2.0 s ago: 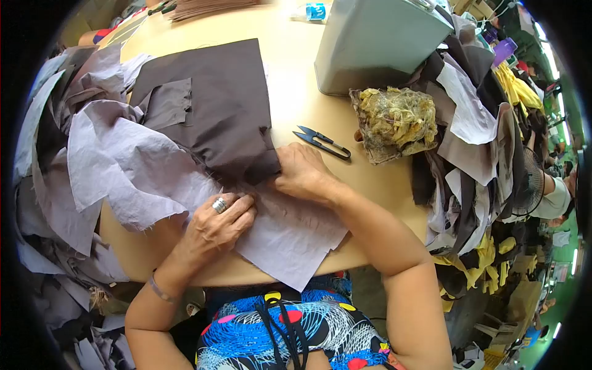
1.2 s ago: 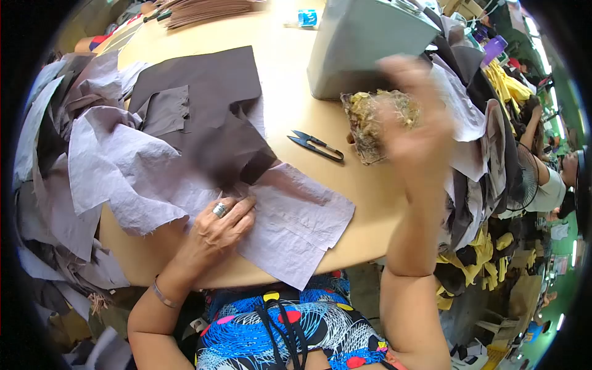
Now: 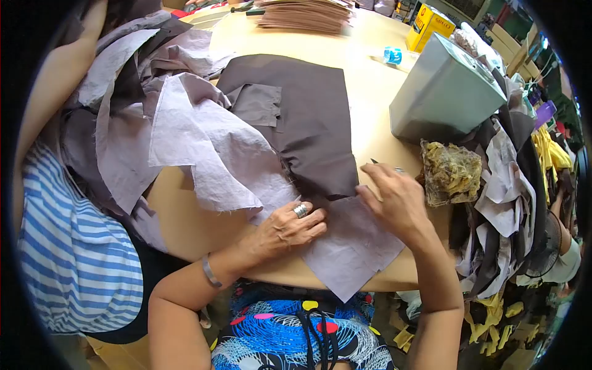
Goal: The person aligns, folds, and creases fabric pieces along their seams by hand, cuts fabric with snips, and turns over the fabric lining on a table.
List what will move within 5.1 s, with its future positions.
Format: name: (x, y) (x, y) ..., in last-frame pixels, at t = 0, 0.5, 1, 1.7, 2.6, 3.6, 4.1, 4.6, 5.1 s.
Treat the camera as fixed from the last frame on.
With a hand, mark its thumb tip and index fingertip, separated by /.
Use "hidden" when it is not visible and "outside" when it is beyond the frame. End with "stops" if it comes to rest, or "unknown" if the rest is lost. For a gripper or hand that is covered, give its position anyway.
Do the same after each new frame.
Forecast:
dark brown fabric bag piece with lavender lining and zipper: (278, 166) (282, 171) (284, 173) (285, 171) (287, 177) (287, 177) (279, 168) (285, 167) (280, 165)
left hand: (308, 231)/(316, 225) (309, 236)/(320, 226) (314, 243)/(321, 237) (311, 225)/(320, 216) (307, 229)/(317, 222) (310, 232)/(321, 226) (301, 203)/(315, 183) (304, 191)/(313, 182) (318, 175)/(316, 164)
right hand: (363, 190)/(367, 170) (352, 191)/(354, 157) (355, 192)/(353, 155) (348, 185)/(354, 148) (356, 190)/(353, 149) (363, 178)/(368, 148) (338, 222)/(329, 206) (335, 223)/(324, 205) (336, 224)/(322, 204)

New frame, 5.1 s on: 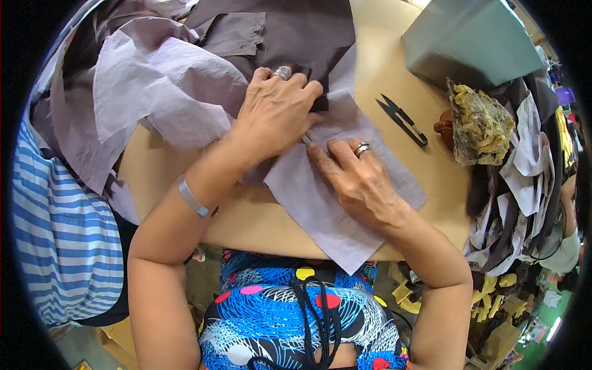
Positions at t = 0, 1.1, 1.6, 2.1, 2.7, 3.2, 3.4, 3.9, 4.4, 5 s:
dark brown fabric bag piece with lavender lining and zipper: (259, 97) (259, 97) (276, 109) (280, 101) (291, 100) stops
left hand: (312, 108)/(308, 94) (318, 102)/(324, 89) (295, 160)/(315, 142) (293, 151)/(314, 142) (293, 152)/(311, 144) (291, 154)/(311, 144) (286, 152)/(305, 142) (294, 152)/(312, 142) stops
right hand: (334, 171)/(315, 146) (341, 166)/(336, 147) (345, 107)/(354, 70) (333, 106)/(343, 60) (328, 101)/(319, 56) (326, 106)/(322, 60) (326, 104)/(324, 63) (553, 149)/(566, 152) unknown

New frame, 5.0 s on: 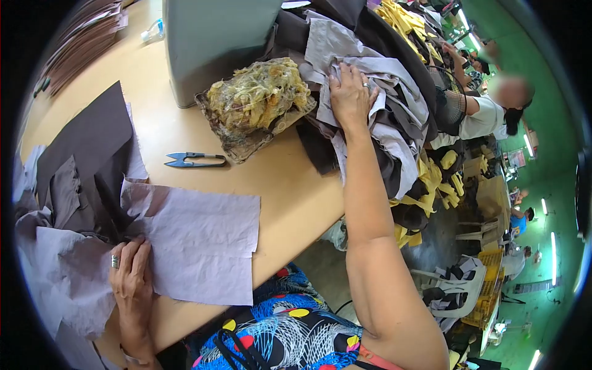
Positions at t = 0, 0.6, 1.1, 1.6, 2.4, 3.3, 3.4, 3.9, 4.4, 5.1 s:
dark brown fabric bag piece with lavender lining and zipper: (111, 227) (107, 233) (106, 240) (104, 243) (100, 237) (99, 228) (100, 227) (99, 229) (101, 232) (103, 235)
left hand: (141, 259)/(145, 244) (148, 264)/(146, 246) (148, 265)/(146, 245) (149, 268)/(145, 247) (130, 250)/(121, 235) (118, 210)/(113, 214) (119, 210)/(113, 214) (115, 229)/(102, 219) (122, 266)/(122, 252) (113, 260)/(113, 257)
right hand: (331, 78)/(344, 63) (139, 203)/(139, 188) (147, 191)/(139, 155) (139, 197)/(109, 169) (160, 241)/(138, 235) (154, 244)/(137, 234) (153, 243)/(137, 234) (156, 239)/(137, 231) (151, 241)/(137, 233) (148, 240)/(139, 232)

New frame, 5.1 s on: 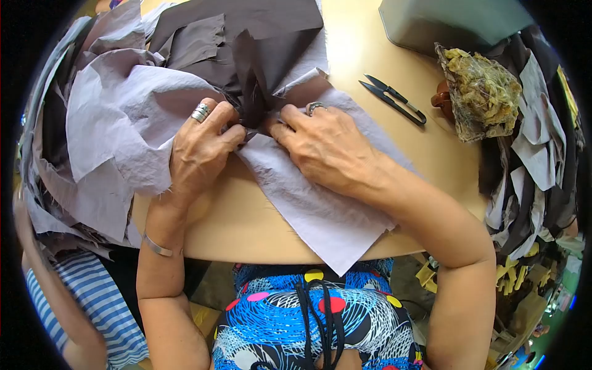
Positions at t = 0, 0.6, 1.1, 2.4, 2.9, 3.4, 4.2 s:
dark brown fabric bag piece with lavender lining and zipper: (236, 106) (236, 112) (232, 107) (210, 122) (253, 116) (252, 116) (251, 137)
left hand: (233, 140)/(234, 137) (224, 153)/(253, 120) (267, 154)/(252, 162) (263, 260)/(268, 225) (154, 90)/(152, 68) (147, 144)/(135, 106) (68, 103)/(86, 86)
right hand: (295, 143)/(287, 128) (386, 239)/(379, 213) (408, 128)/(407, 120) (294, 241)/(269, 171) (347, 191)/(345, 185) (298, 204)/(286, 163) (330, 199)/(323, 175)

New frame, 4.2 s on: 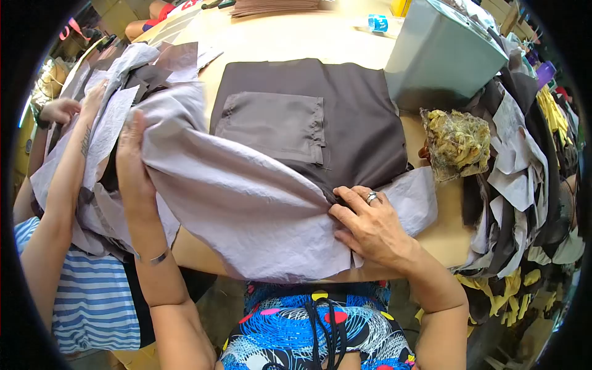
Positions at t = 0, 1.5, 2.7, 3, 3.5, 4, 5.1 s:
dark brown fabric bag piece with lavender lining and zipper: (291, 180) (310, 180) (325, 192) (319, 186) (324, 194) (309, 185) (312, 128)
left hand: (136, 112)/(152, 105) (272, 150)/(287, 139) (221, 91)/(231, 78) (214, 93)/(229, 80) (230, 102)/(232, 76) (292, 176)/(307, 163) (199, 190)/(202, 141)
right hand: (341, 234)/(337, 214) (385, 170)/(401, 131) (409, 224)/(414, 222) (418, 217)/(413, 217) (405, 211)/(405, 187) (379, 235)/(372, 196) (455, 139)/(453, 113)

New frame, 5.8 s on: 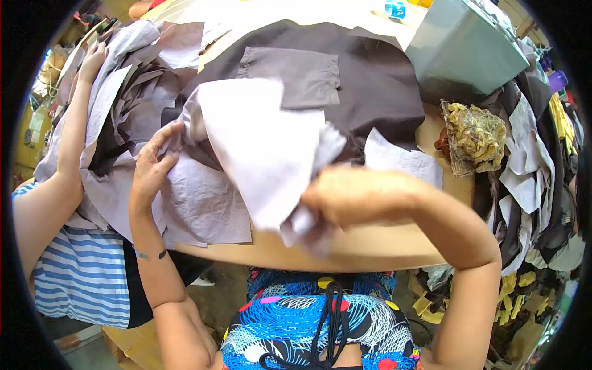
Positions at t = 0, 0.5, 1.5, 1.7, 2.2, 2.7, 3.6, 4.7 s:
dark brown fabric bag piece with lavender lining and zipper: (291, 134) (301, 94) (297, 87) (303, 20) (298, 85) (294, 67) (325, 75) (215, 57)
left hand: (172, 160)/(180, 125) (164, 150)/(162, 117) (197, 120)/(212, 103) (136, 49)/(138, 28) (188, 145)/(206, 124) (194, 98)/(209, 80) (243, 126)/(264, 106) (221, 74)/(223, 60)
right hand: (324, 210)/(304, 205) (371, 59)/(367, 0) (386, 117)/(374, 107) (430, 50)/(419, 37) (380, 124)/(362, 108) (393, 108)/(372, 80) (537, 166)/(549, 147) (527, 166)/(536, 159)

